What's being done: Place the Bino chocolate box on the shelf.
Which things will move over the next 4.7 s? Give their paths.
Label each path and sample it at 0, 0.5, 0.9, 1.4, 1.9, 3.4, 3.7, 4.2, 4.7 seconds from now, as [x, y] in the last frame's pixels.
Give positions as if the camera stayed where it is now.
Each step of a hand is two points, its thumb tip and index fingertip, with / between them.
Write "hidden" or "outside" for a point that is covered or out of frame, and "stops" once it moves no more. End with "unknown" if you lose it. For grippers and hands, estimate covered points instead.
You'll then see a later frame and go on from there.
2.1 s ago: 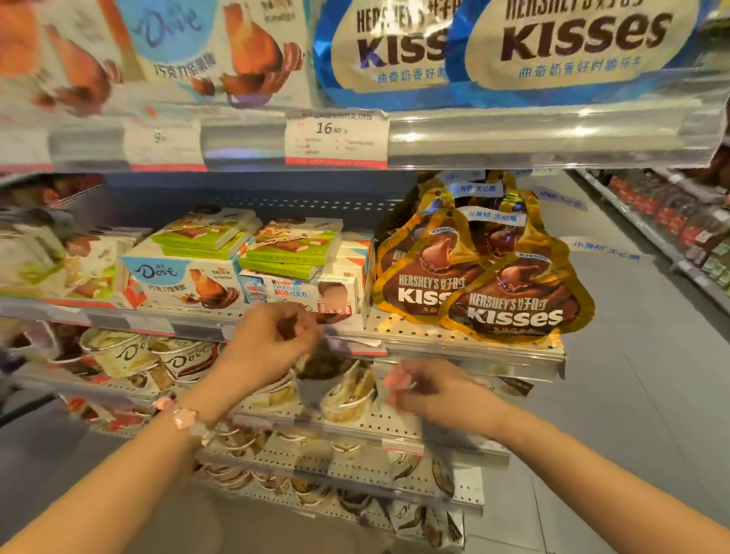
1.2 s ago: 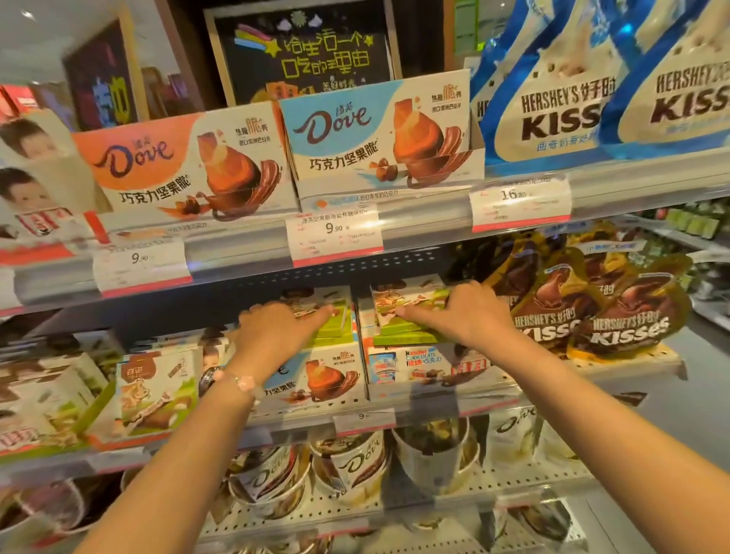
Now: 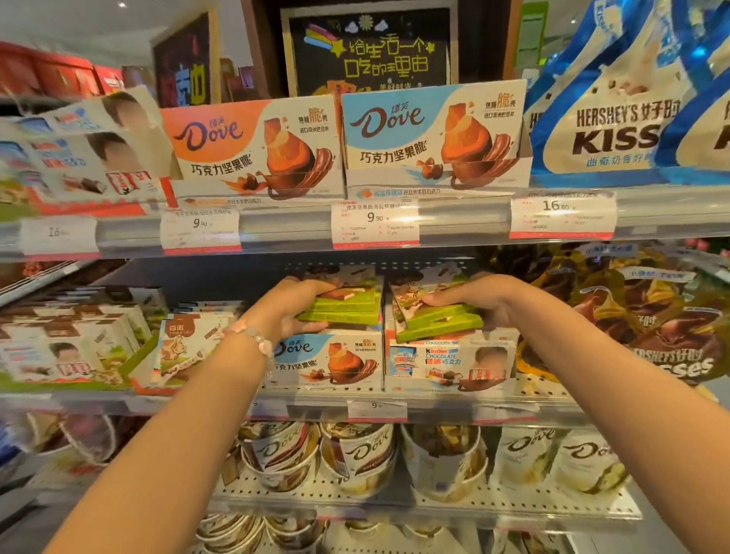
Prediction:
stack of green and white Bino chocolate boxes: [342, 297] [226, 303] [95, 320] outside [34, 336] [63, 340] [18, 324] [85, 300] [114, 290]
stack of green and white Bino chocolate boxes: [433, 306] [306, 289] [173, 299] [150, 284] [108, 284] [53, 290] [53, 290] hidden hidden
left hand: [337, 287]/[331, 288] [220, 287]/[228, 295] [100, 321]/[109, 304] [18, 358]/[29, 337] [39, 346]/[63, 326] [40, 345]/[75, 323] [25, 335]/[38, 313] [34, 372]/[80, 302] [54, 371]/[89, 330]
right hand: [420, 302]/[433, 310] [307, 284]/[323, 286] [184, 298]/[203, 298] [177, 263]/[188, 269] [137, 284]/[147, 277] [103, 302]/[98, 297] [24, 332]/[42, 288] [95, 303]/[114, 275] [129, 285]/[127, 261]

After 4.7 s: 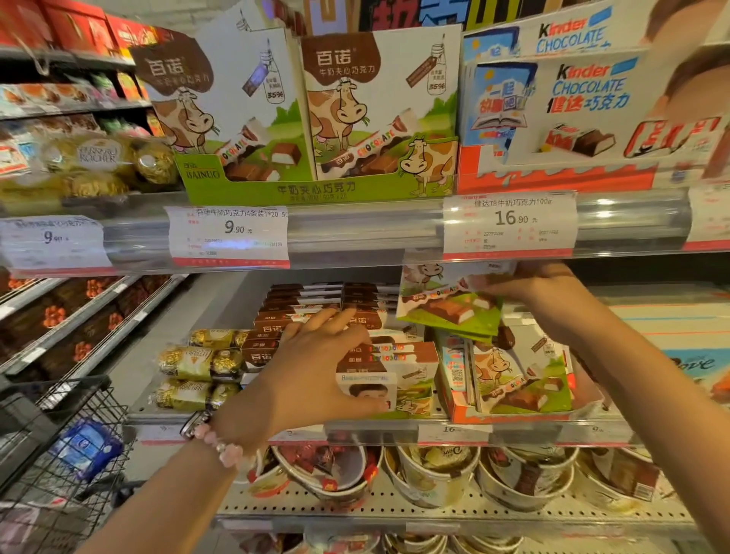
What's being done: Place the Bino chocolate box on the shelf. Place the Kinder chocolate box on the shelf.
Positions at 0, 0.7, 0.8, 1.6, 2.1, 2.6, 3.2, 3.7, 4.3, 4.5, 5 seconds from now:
stack of green and white Bino chocolate boxes: [453, 294] [415, 295] [404, 298] [375, 315] [375, 325] [361, 320] hidden hidden hidden hidden hidden
stack of green and white Bino chocolate boxes: [519, 368] [519, 368] [519, 368] [519, 368] [519, 368] [519, 368] [519, 368] [519, 368] [519, 368] [527, 377] [505, 462]
Kinder chocolate box: hidden hidden hidden hidden hidden [375, 340] [378, 310] [514, 278] [601, 288] [603, 294] [591, 311]
left hand: [386, 404]/[375, 342] [379, 388]/[378, 338] [378, 388]/[377, 338] [376, 390]/[369, 330] [363, 392]/[369, 334] [347, 397]/[369, 343] [349, 390]/[319, 284] [417, 385]/[400, 296] [519, 359]/[501, 316] [529, 374]/[519, 330] [511, 478]/[523, 422]
right hand: [468, 286]/[472, 253] [428, 290]/[428, 260] [418, 294]/[423, 262] [394, 293]/[387, 279] [399, 317]/[385, 295] [381, 343]/[375, 349] [420, 278]/[417, 270] [589, 241]/[561, 238] [680, 249]/[652, 242] [672, 259]/[657, 257] [649, 270]/[634, 281]

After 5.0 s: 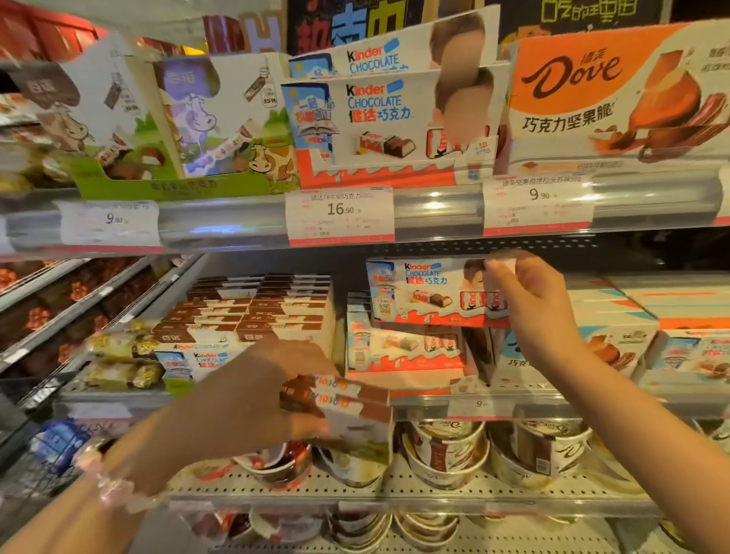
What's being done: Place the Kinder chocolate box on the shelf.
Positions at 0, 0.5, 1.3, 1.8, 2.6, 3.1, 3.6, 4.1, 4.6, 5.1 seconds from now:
stack of green and white Bino chocolate boxes: [340, 417] [251, 418] [168, 371] [293, 318] [306, 297] [301, 292] [264, 289] [252, 304] [238, 310] [247, 309]
Kinder chocolate box: [439, 292] [402, 337] [282, 340] stops
Kinder chocolate box: [211, 360] [211, 360] [211, 360] [211, 360] [211, 360] [211, 360] [211, 360] [239, 364] [244, 369] [241, 352]
left hand: [339, 429]/[355, 383] [256, 454]/[248, 427] [236, 386]/[221, 351] [245, 380]/[243, 329] [246, 375]/[237, 368] [249, 378]/[240, 367] [249, 378]/[240, 370] [238, 374]/[213, 363] [243, 383]/[227, 370] [244, 365]/[228, 350]
right hand: [492, 257]/[481, 266] [446, 298]/[438, 302] [226, 379]/[203, 309] [348, 320]/[344, 268] [349, 306]/[337, 260] [334, 302]/[336, 263] [299, 296]/[299, 253] [290, 307]/[286, 278] [290, 301]/[274, 282] [292, 324]/[279, 296]

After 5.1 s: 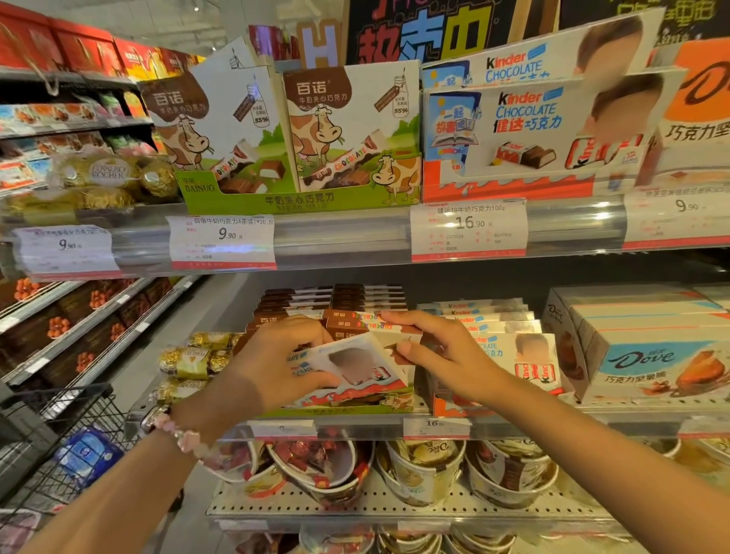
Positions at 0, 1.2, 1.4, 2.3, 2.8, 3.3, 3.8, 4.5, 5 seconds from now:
Kinder chocolate box: [340, 370] [524, 339] [515, 351] [501, 368] [509, 374] stops
Kinder chocolate box: hidden outside outside outside outside outside outside [705, 315] [567, 302]
left hand: [342, 384]/[332, 368] [441, 382]/[427, 296] [410, 389]/[412, 310] [406, 390]/[418, 310] [479, 369]/[473, 301] [688, 350]/[670, 309] [721, 355]/[719, 321] [553, 372]/[521, 315] [483, 374]/[461, 326]
right hand: [392, 340]/[377, 311] [555, 327]/[524, 299] [546, 336]/[513, 313] [517, 354]/[493, 326] [578, 321]/[559, 286] outside outside [699, 288]/[677, 286] [560, 255]/[545, 239]

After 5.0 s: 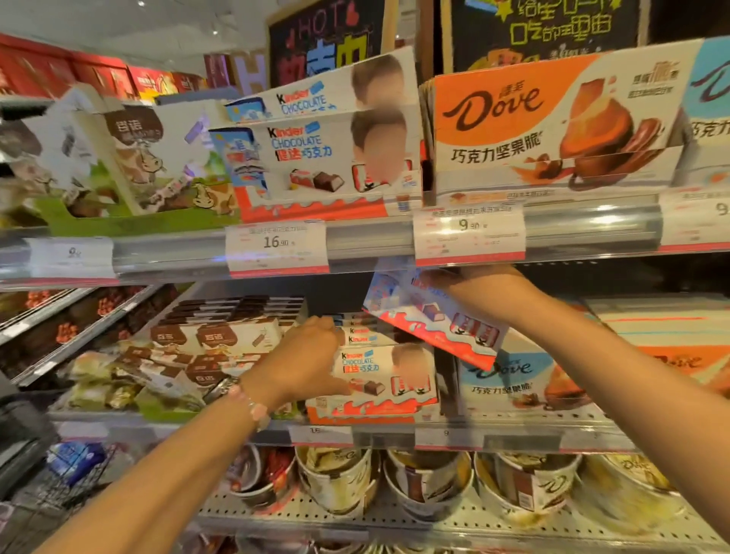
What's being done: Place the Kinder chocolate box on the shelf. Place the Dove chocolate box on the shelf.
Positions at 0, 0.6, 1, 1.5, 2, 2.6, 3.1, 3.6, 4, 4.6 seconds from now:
Kinder chocolate box: [436, 314] [374, 336] [372, 338] [363, 337] stops
blue and white Dove chocolate box: [530, 379] [530, 379] [530, 379] [530, 379] [533, 370] [617, 323] outside outside outside outside
orange and white Dove chocolate box: [696, 375] [696, 375] [696, 375] [696, 375] [696, 375] [696, 375] [696, 375] [680, 363] [691, 295] [539, 362]
left hand: [358, 384]/[350, 337] [351, 375]/[350, 347] [353, 364]/[352, 338] [463, 370]/[454, 345] [496, 358]/[492, 339] [513, 367]/[505, 350] [620, 353]/[623, 313] [660, 353]/[640, 324] [649, 283]/[649, 250] [521, 356]/[510, 337]
right hand: [421, 268]/[420, 253] [350, 322]/[350, 316] [349, 331]/[347, 326] [530, 317]/[516, 314] [587, 371]/[560, 328] [657, 298]/[622, 261] outside outside outside outside

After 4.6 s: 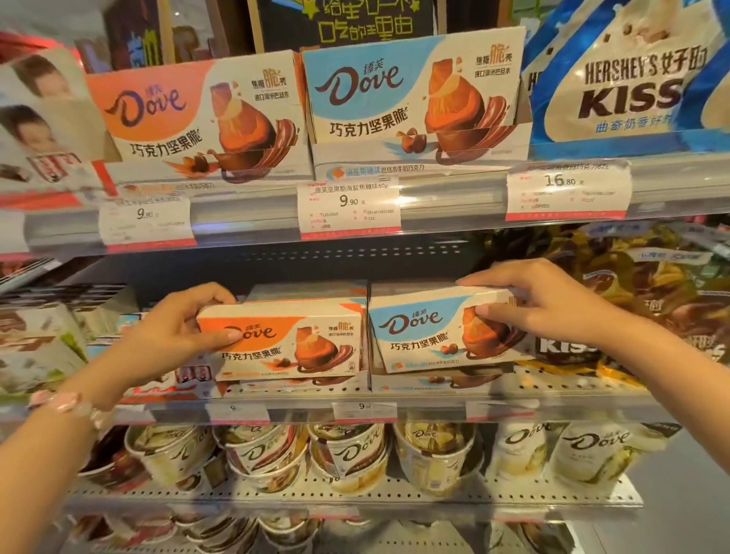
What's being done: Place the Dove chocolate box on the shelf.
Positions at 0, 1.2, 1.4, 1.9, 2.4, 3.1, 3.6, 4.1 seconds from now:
blue and white Dove chocolate box: [451, 329] [406, 343] [394, 338] stops
orange and white Dove chocolate box: [282, 340] [307, 357] stops
orange and white Dove chocolate box: hidden [419, 299] [419, 299] [427, 305] [424, 274] [419, 271] [405, 271] [401, 270]
left hand: [241, 335]/[241, 318] [358, 348]/[369, 302] [375, 348]/[384, 293] [371, 348]/[386, 305] [319, 317]/[319, 308] [317, 355]/[315, 314] [310, 349]/[308, 286] [298, 303]/[304, 281]
right hand: [474, 309]/[453, 282] [460, 339]/[454, 312] [441, 290]/[434, 290] [431, 307]/[432, 292] [453, 268]/[462, 249] [444, 271]/[453, 244] [429, 274]/[439, 248] [428, 272]/[437, 249]

